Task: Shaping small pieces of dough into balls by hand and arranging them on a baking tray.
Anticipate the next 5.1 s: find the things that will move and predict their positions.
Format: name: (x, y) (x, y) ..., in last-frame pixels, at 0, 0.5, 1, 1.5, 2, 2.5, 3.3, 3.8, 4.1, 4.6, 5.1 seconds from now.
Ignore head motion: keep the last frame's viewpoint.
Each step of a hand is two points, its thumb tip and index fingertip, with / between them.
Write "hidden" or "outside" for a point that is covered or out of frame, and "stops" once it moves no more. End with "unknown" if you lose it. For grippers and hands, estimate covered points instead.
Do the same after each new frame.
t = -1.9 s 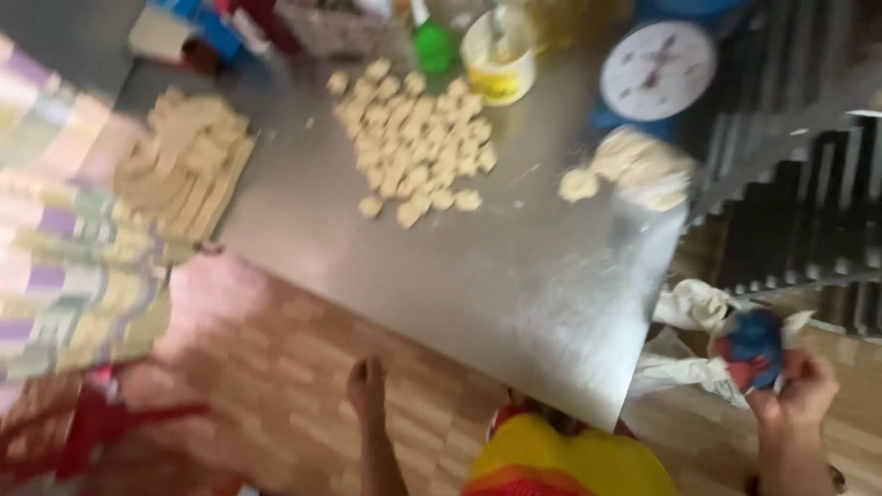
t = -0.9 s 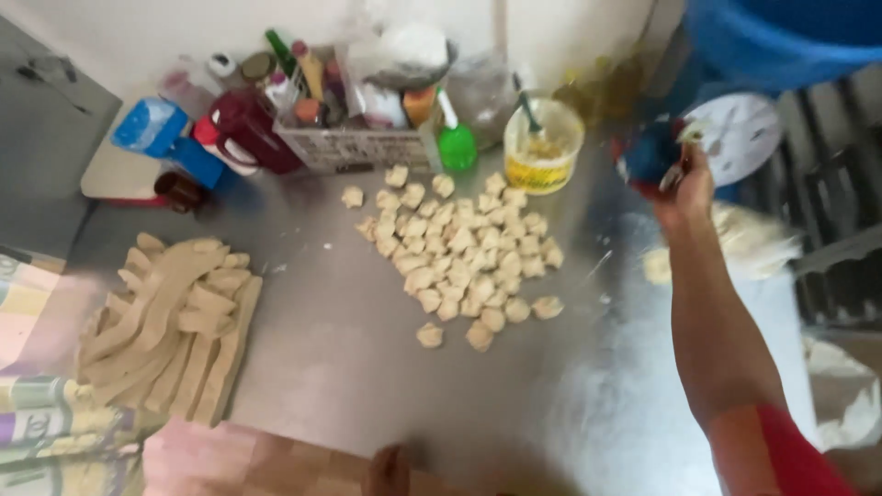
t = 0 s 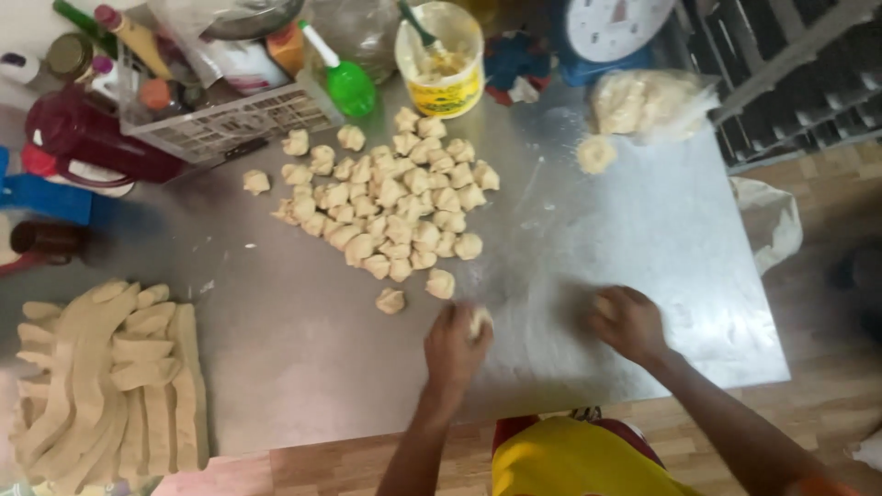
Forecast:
small dough piece: (475, 324) (550, 291) (526, 302) (517, 338) (543, 305) (569, 272) (585, 305) (552, 267) (557, 266) (565, 265) (569, 282)
left hand: (486, 326)/(474, 318) (570, 288)/(558, 291) (543, 293)/(533, 295) (528, 327)/(521, 327) (557, 336)/(559, 332) (585, 269)/(578, 268) (590, 306)/(592, 298) (568, 262)/(559, 260) (585, 337)/(585, 329) (577, 262)/(573, 260) (578, 275)/(575, 275)
right hand: (588, 318)/(595, 294) (596, 265)/(611, 255) (631, 274)/(642, 268) (655, 307)/(649, 293) (621, 332)/(614, 317) (589, 264)/(596, 261) (614, 306)/(619, 308) (614, 236)/(627, 230) (638, 324)/(635, 317) (621, 246)/(632, 244) (633, 255)/(640, 256)

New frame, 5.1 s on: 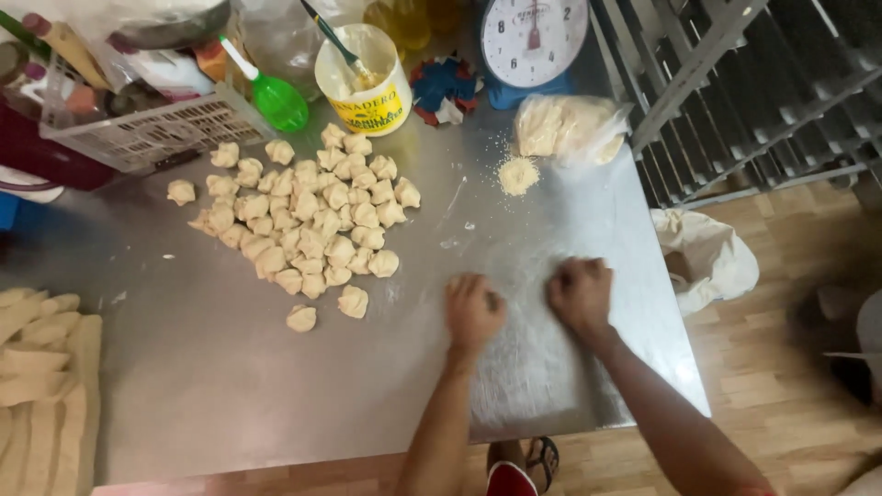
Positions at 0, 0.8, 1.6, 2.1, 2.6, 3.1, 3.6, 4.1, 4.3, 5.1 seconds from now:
small dough piece: (485, 303) (488, 336) (477, 292) (502, 264) (482, 283) (472, 285) (597, 384) outside outside outside
small dough piece: hidden (576, 305) (524, 184) (543, 256) (567, 299) (567, 303) (595, 332) outside outside outside
left hand: (494, 296)/(490, 295) (503, 354)/(474, 319) (486, 295)/(470, 270) (511, 271)/(500, 243) (499, 267)/(475, 239) (497, 225)/(495, 225) (614, 394)/(611, 406) outside outside outside
right hand: (556, 279)/(562, 280) (606, 322)/(618, 293) (526, 206)/(517, 177) (545, 278)/(547, 233) (566, 284)/(589, 257) (560, 237)/(551, 243) (598, 335)/(580, 337) outside outside outside

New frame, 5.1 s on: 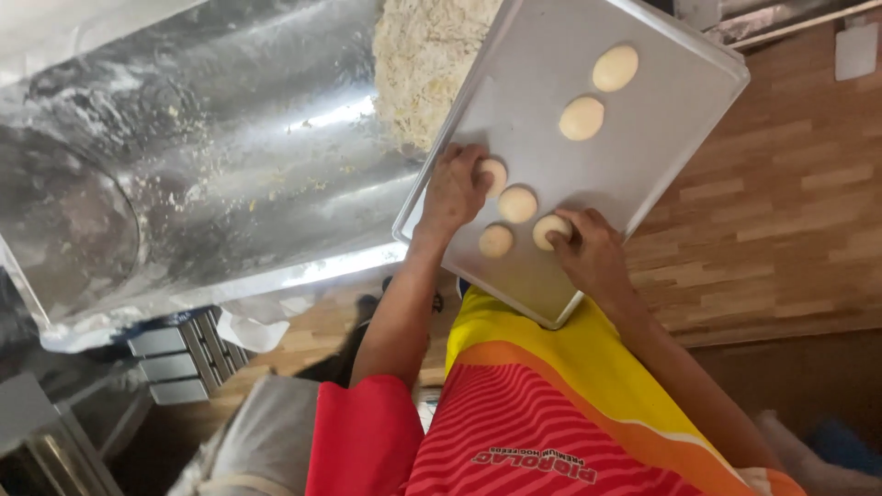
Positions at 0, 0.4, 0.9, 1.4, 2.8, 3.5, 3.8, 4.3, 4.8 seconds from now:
small dough piece: (489, 176) (494, 171) (484, 171) (480, 177) (474, 186) (474, 186) hidden hidden hidden
left hand: (489, 175)/(487, 158) (504, 184)/(507, 158) (508, 239)/(506, 182) (486, 227)/(498, 177) (505, 268)/(531, 221) outside outside outside outside
right hand: (545, 235)/(557, 211) (576, 236)/(581, 210) (550, 227)/(557, 212) (530, 257)/(558, 229) (539, 353)/(554, 336) outside outside outside outside

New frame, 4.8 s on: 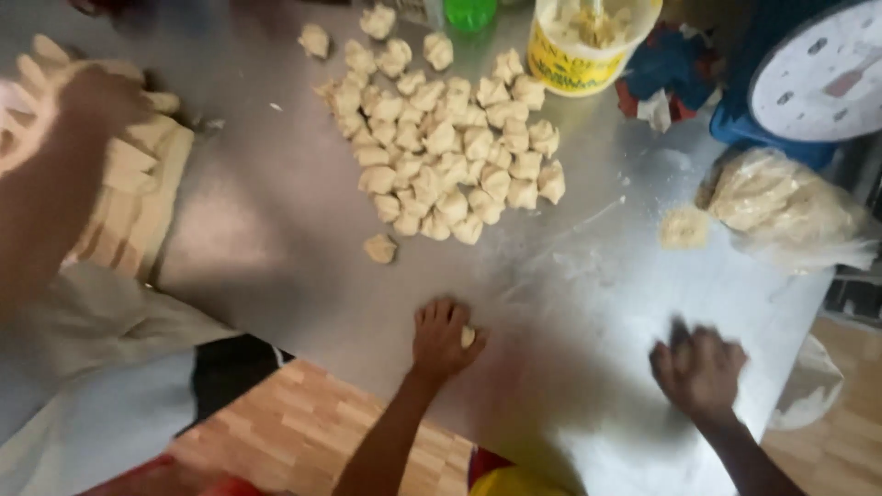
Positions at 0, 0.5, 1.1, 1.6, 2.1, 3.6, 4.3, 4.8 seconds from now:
small dough piece: (464, 336) hidden hidden hidden (551, 388) (568, 342) (546, 338) (531, 384)
left hand: (485, 332)/(463, 316) (523, 391)/(521, 364) (572, 400)/(574, 390) (594, 341)/(586, 331) (546, 357)/(538, 352) (565, 321)/(562, 321) (549, 317)/(544, 320) (535, 367)/(528, 370)
right hand: (659, 343)/(678, 319) (613, 432)/(602, 404) (602, 412)/(601, 389) (642, 330)/(657, 329) (666, 372)/(685, 365) (668, 334)/(682, 337) (668, 330)/(680, 333) (642, 396)/(639, 400)

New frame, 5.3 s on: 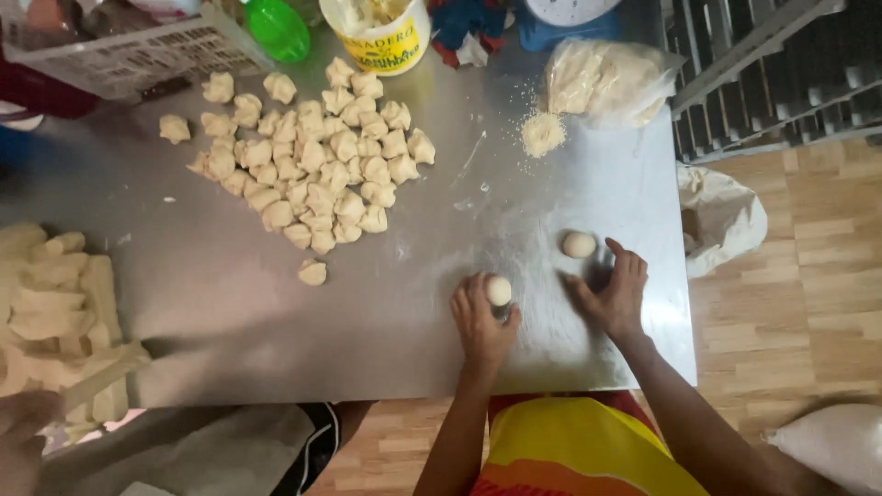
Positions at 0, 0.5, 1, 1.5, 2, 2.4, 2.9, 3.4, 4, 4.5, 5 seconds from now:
small dough piece: (498, 291) (514, 261) (509, 218) (517, 252) (519, 249) (521, 247) (587, 316) outside outside outside outside
small dough piece: (579, 244) (572, 171) (536, 199) (608, 261) (607, 257) (607, 254) (591, 272) (629, 485) outside outside outside
left hand: (515, 308)/(483, 274) (521, 274)/(509, 237) (516, 234)/(506, 201) (522, 269)/(521, 238) (551, 207)/(533, 180) (493, 199)/(502, 193) (592, 308)/(571, 292) outside outside outside outside
right hand: (570, 282)/(608, 241) (565, 188)/(577, 151) (543, 225)/(534, 183) (600, 273)/(625, 255) (559, 217)/(572, 198) (617, 211)/(600, 197) (591, 278)/(587, 258) (623, 460)/(603, 472) outside outside outside

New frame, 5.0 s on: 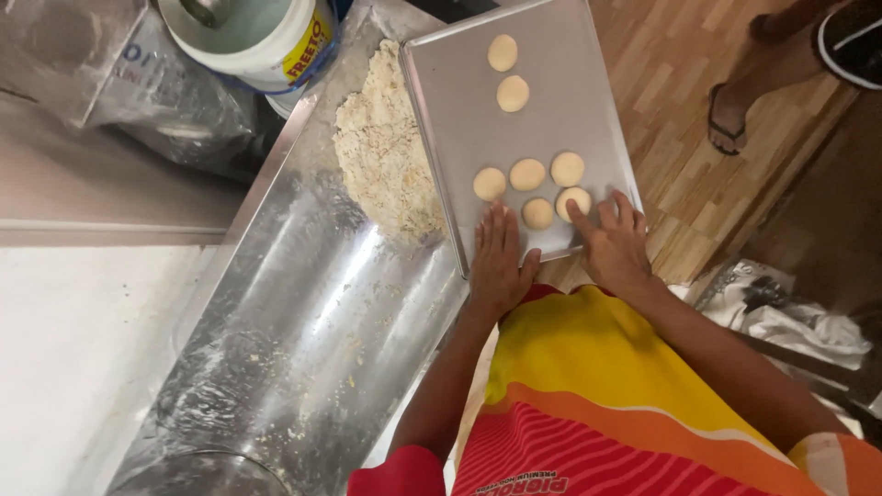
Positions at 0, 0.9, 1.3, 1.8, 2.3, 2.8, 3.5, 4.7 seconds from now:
small dough piece: (516, 221) (555, 228) hidden hidden hidden hidden hidden hidden
small dough piece: (572, 204) (614, 206) hidden hidden hidden hidden hidden hidden
left hand: (539, 251)/(515, 211) (675, 260)/(677, 235) outside outside outside outside outside outside
right hand: (589, 244)/(570, 209) (860, 327)/(868, 299) outside outside outside outside outside outside

